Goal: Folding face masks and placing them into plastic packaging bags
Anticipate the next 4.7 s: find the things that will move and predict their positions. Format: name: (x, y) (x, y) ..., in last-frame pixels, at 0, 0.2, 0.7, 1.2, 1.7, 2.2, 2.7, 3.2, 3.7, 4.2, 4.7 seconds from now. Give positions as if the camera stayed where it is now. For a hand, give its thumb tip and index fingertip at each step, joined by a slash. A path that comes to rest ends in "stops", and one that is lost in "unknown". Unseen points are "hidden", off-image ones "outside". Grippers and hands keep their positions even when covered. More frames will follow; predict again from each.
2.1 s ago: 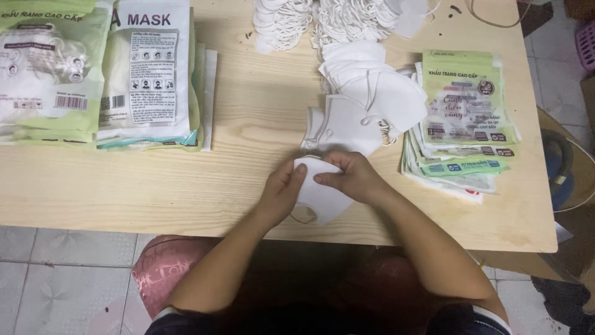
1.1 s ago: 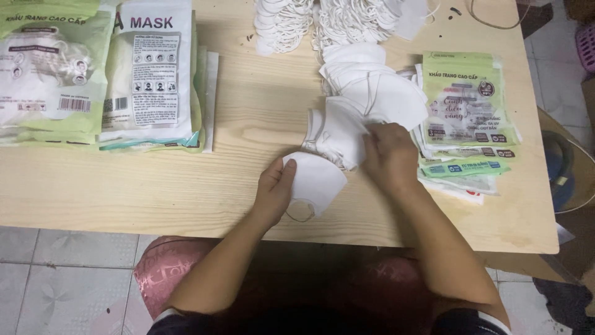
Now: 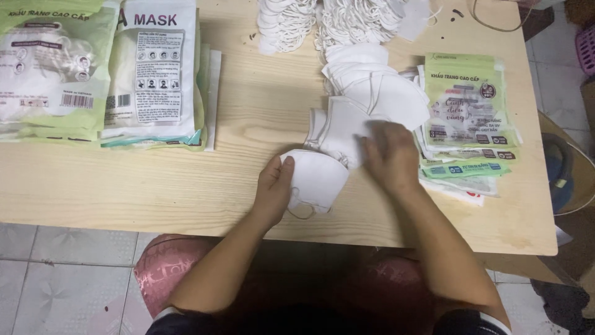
white folded face mask: (346, 127) (347, 128) (368, 132) (320, 175) (318, 177) (318, 178) (319, 176) hidden hidden hidden hidden
white folded face mask: hidden hidden hidden (350, 122) (350, 122) (350, 122) (350, 122) (350, 122) (351, 128) (321, 172) hidden
left hand: (286, 159)/(298, 156) (288, 158)/(300, 156) (288, 159)/(298, 157) (281, 155)/(299, 154) (282, 153)/(300, 152) (284, 154)/(304, 157) (281, 150)/(299, 149) (289, 159)/(300, 156) (290, 158)/(300, 155) (286, 154)/(298, 149) (299, 167)/(307, 166)
right hand: (362, 137)/(375, 124) (365, 146)/(376, 124) (393, 133)/(403, 123) (339, 163)/(344, 155) (339, 165)/(343, 161) (342, 163)/(343, 160) (341, 158)/(344, 155) (360, 141)/(366, 130) (376, 136)/(379, 131) (343, 161)/(341, 158) (341, 153)/(345, 136)

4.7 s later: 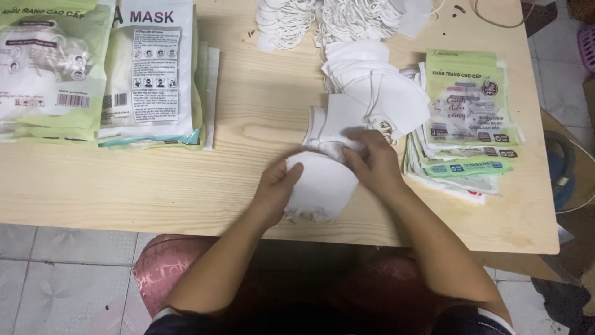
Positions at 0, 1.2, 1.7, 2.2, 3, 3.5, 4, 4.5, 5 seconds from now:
stack of white face masks: (320, 185) (292, 170) (303, 175) (302, 173) (312, 178) (281, 156) (281, 157) (315, 181) (298, 167)
white folded face mask: hidden (340, 136) (342, 137) (372, 131) (316, 177) hidden hidden hidden hidden
white folded face mask: hidden hidden hidden hidden hidden (337, 174) (358, 144) (322, 181) hidden
left hand: (299, 165)/(307, 164) (269, 150)/(276, 143) (281, 153)/(287, 148) (284, 153)/(290, 148) (296, 159)/(303, 152) (255, 135)/(260, 133) (259, 140)/(265, 137) (287, 155)/(300, 152) (273, 147)/(278, 138)
right hand: (341, 151)/(346, 134) (349, 150)/(352, 144) (349, 145)/(360, 116) (380, 134)/(387, 127) (318, 169)/(325, 170) (345, 171)/(351, 149) (385, 132)/(389, 126) (333, 164)/(334, 158) (336, 157)/(341, 137)

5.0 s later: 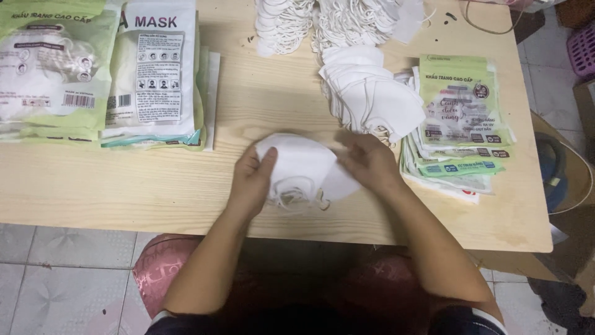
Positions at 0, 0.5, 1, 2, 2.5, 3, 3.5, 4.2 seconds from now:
stack of white face masks: (296, 167) (285, 160) (309, 181) (304, 184) (314, 188) (307, 183) (312, 183) (312, 172)
white folded face mask: (341, 181) (337, 172) (325, 183) hidden hidden hidden hidden hidden
white folded face mask: hidden hidden hidden (341, 125) (345, 132) (353, 162) (317, 182) hidden
left hand: (271, 147)/(276, 139) (267, 152)/(276, 146) (298, 162)/(306, 153) (286, 159)/(294, 154) (298, 162)/(307, 160) (294, 158)/(304, 158) (285, 146)/(307, 155) (295, 148)/(303, 146)
right hand: (333, 157)/(338, 138) (344, 165)/(346, 155) (330, 179)/(331, 149) (318, 133)/(344, 92) (346, 154)/(367, 114) (363, 162)/(364, 149) (325, 172)/(322, 166) (355, 142)/(376, 113)

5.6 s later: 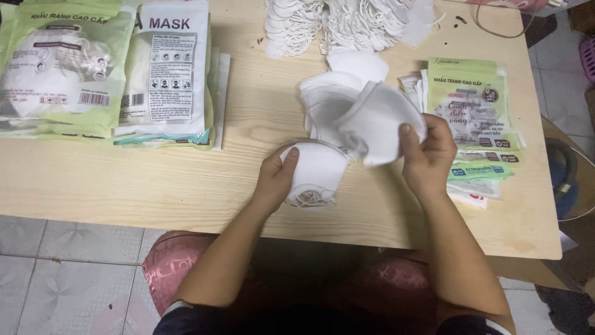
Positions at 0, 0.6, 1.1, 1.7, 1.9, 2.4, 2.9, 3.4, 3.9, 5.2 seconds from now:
white folded face mask: (381, 124) (325, 171) (340, 150) (316, 175) hidden hidden hidden hidden hidden hidden
white folded face mask: hidden (340, 123) (340, 123) (340, 123) (340, 123) (338, 126) (351, 148) (318, 171) hidden hidden
white folded face mask: hidden hidden hidden hidden hidden hidden hidden (341, 123) (342, 123) (329, 162)
left hand: (294, 147)/(305, 144) (282, 143)/(305, 145) (287, 144)/(305, 149) (300, 151)/(309, 153) (298, 151)/(307, 150) (298, 151)/(307, 151) (293, 150)/(302, 151) (293, 148)/(303, 148) (300, 152)/(299, 141) (283, 144)/(305, 148)
right hand: (411, 126)/(416, 119) (341, 157)/(341, 157) (366, 141)/(363, 133) (331, 160)/(331, 164) (351, 130)/(358, 112) (353, 135)/(366, 111) (373, 132)/(374, 132) (330, 159)/(333, 160) (354, 137)/(373, 107) (358, 149)/(362, 144)

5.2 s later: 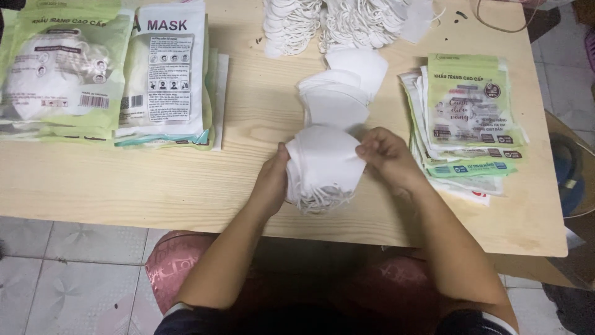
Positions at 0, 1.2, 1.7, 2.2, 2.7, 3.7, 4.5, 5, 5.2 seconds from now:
white folded face mask: (328, 160) (322, 169) (344, 146) (324, 170) hidden hidden hidden hidden hidden
white folded face mask: (335, 105) (335, 105) (335, 105) (335, 105) (333, 115) (321, 167) hidden hidden hidden
white folded face mask: hidden hidden hidden hidden hidden (334, 110) (326, 108) (364, 126) (377, 132)
left hand: (282, 143)/(304, 147) (291, 148)/(310, 156) (289, 151)/(306, 159) (294, 149)/(309, 153) (301, 156)/(297, 135) (299, 148)/(309, 155) (297, 149)/(306, 148) stops
right hand: (357, 147)/(361, 141) (348, 158)/(352, 153) (378, 136)/(382, 134) (349, 154)/(350, 152) (351, 133)/(364, 104) (346, 156)/(347, 149) (340, 115)/(351, 89) (392, 119)/(400, 114) (405, 124)/(412, 118)

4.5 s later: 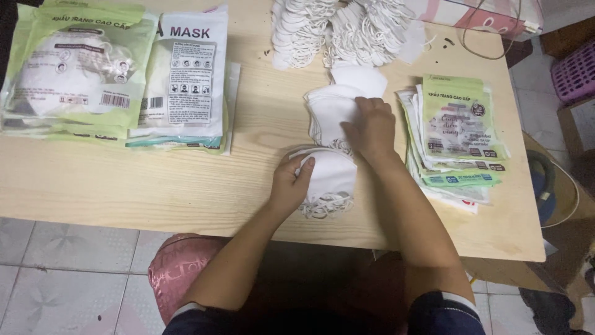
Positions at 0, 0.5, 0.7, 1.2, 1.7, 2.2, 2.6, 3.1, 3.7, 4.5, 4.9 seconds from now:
stack of white face masks: (325, 176) (326, 176) (327, 175) (324, 174) (321, 178) (321, 178) (312, 171) (320, 173) (317, 177) (315, 178) (325, 180)
white folded face mask: (335, 116) (372, 134) (382, 140) (360, 168) (341, 171) (338, 167) (367, 147) (370, 144) (349, 175) (358, 169) (333, 177)
left hand: (311, 152)/(318, 152) (310, 156)/(317, 155) (309, 155)/(317, 155) (309, 155)/(313, 150) (297, 150)/(315, 151) (303, 154)/(316, 156) (284, 144)/(299, 147) (293, 148)/(305, 151) (298, 149)/(311, 154) stops
right hand: (347, 123)/(357, 100) (397, 129)/(405, 124) (407, 134)/(414, 128) (376, 150)/(382, 144) (359, 155)/(363, 152) (355, 148)/(359, 147) (386, 139)/(393, 135) (393, 139)/(397, 136) (371, 161)/(374, 154) (382, 150)/(384, 146) (351, 164)/(353, 160)

